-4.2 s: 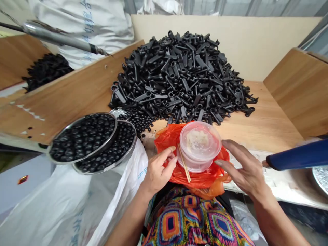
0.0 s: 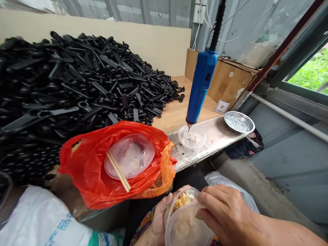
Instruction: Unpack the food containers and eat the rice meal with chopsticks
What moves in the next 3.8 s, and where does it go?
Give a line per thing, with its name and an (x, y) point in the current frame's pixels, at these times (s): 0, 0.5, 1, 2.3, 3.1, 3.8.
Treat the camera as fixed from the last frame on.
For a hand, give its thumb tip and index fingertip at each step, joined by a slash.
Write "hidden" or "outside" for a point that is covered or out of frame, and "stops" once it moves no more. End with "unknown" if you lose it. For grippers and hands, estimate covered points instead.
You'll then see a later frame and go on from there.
red-orange plastic bag: (115, 164) (115, 164) (115, 164) (115, 164) (138, 160) (139, 160)
clear container of fried egg: (186, 213) (190, 191) hidden (207, 132) stops
clear round egg container lid: (190, 228) (233, 152) (214, 132) hidden hidden hidden
pair of wooden chopsticks: (118, 171) (118, 171) (118, 171) (118, 171) (170, 158) (207, 149)
left hand: (174, 192)/(190, 190) (185, 171)/(199, 174) unknown
right hand: (203, 207)/(205, 213) (257, 160)/(255, 160) (226, 165)/(223, 154) (174, 169)/(163, 170) unknown

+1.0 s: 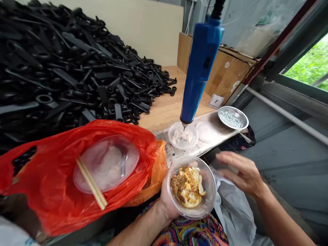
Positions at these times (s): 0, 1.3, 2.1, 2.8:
red-orange plastic bag: (85, 174) (85, 174) (121, 164) (124, 164)
pair of wooden chopsticks: (91, 183) (91, 183) (157, 163) (200, 150)
right hand: (220, 169)/(216, 156) (159, 180)/(143, 186) unknown

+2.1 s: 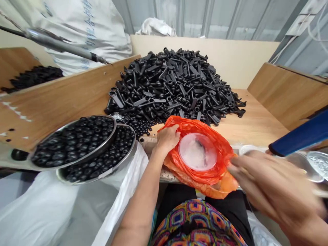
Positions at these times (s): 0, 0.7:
pair of wooden chopsticks: (236, 171) (285, 184)

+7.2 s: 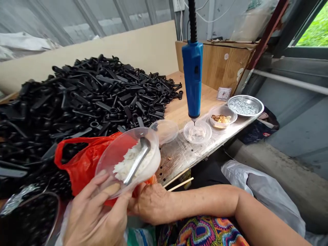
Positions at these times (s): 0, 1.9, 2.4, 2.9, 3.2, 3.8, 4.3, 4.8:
red-orange plastic bag: (90, 164) (123, 178) stops
clear container of garlic slices: (197, 134) (208, 144) (184, 216) (188, 207) (189, 203) (161, 225) (173, 200) (193, 167)
clear container of rice: (129, 161) (138, 160) stops
clear round garlic container lid: (197, 131) (209, 142) (185, 209) (202, 211) (207, 179) (168, 123) (177, 124) (177, 124)
pair of wooden chopsticks: (177, 186) (250, 157) (229, 205) (215, 186) (241, 163) (194, 131) (193, 133) (230, 162)
left hand: (130, 179)/(118, 183) (160, 218)/(164, 189) (158, 188)/(194, 180) unknown
right hand: (136, 205)/(132, 197) (230, 160)/(223, 156) (207, 219)/(200, 212) (207, 189)/(210, 191) (216, 168)/(222, 170) (167, 134)/(170, 131) (173, 140)/(173, 137) (208, 152)/(203, 146)

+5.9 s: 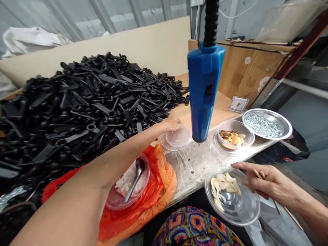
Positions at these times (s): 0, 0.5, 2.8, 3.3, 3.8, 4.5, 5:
clear container of garlic slices: (232, 195) (194, 171) (183, 157) (183, 157) (183, 157) (179, 143) (183, 146)
clear container of fried egg: (234, 136) (234, 136) (234, 136) (234, 136) (234, 136) (226, 147) (224, 150)
pair of wooden chopsticks: (274, 197) (226, 169) outside (263, 164) (250, 164) (243, 171) (251, 164)
blue electric screwdriver: (204, 92) (204, 92) hidden outside (313, 11) stops
right hand: (244, 180)/(231, 168) (207, 168)/(202, 166) (321, 184)/(308, 178) (253, 160)/(245, 155) (240, 160)/(237, 158) (233, 169)/(228, 169) (236, 167)/(236, 156)

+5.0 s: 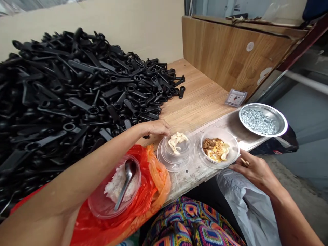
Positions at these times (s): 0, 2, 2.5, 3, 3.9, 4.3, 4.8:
clear container of garlic slices: (176, 146) (173, 151) stops
clear container of fried egg: (219, 149) (208, 154) stops
pair of wooden chopsticks: (245, 162) outside outside outside (154, 210) (157, 210) (180, 200)
left hand: (168, 135)/(166, 137) outside/(184, 233) (98, 242)/(135, 239) outside/(165, 236) (136, 204)/(155, 185) (142, 205)/(162, 178) outside/(63, 237)

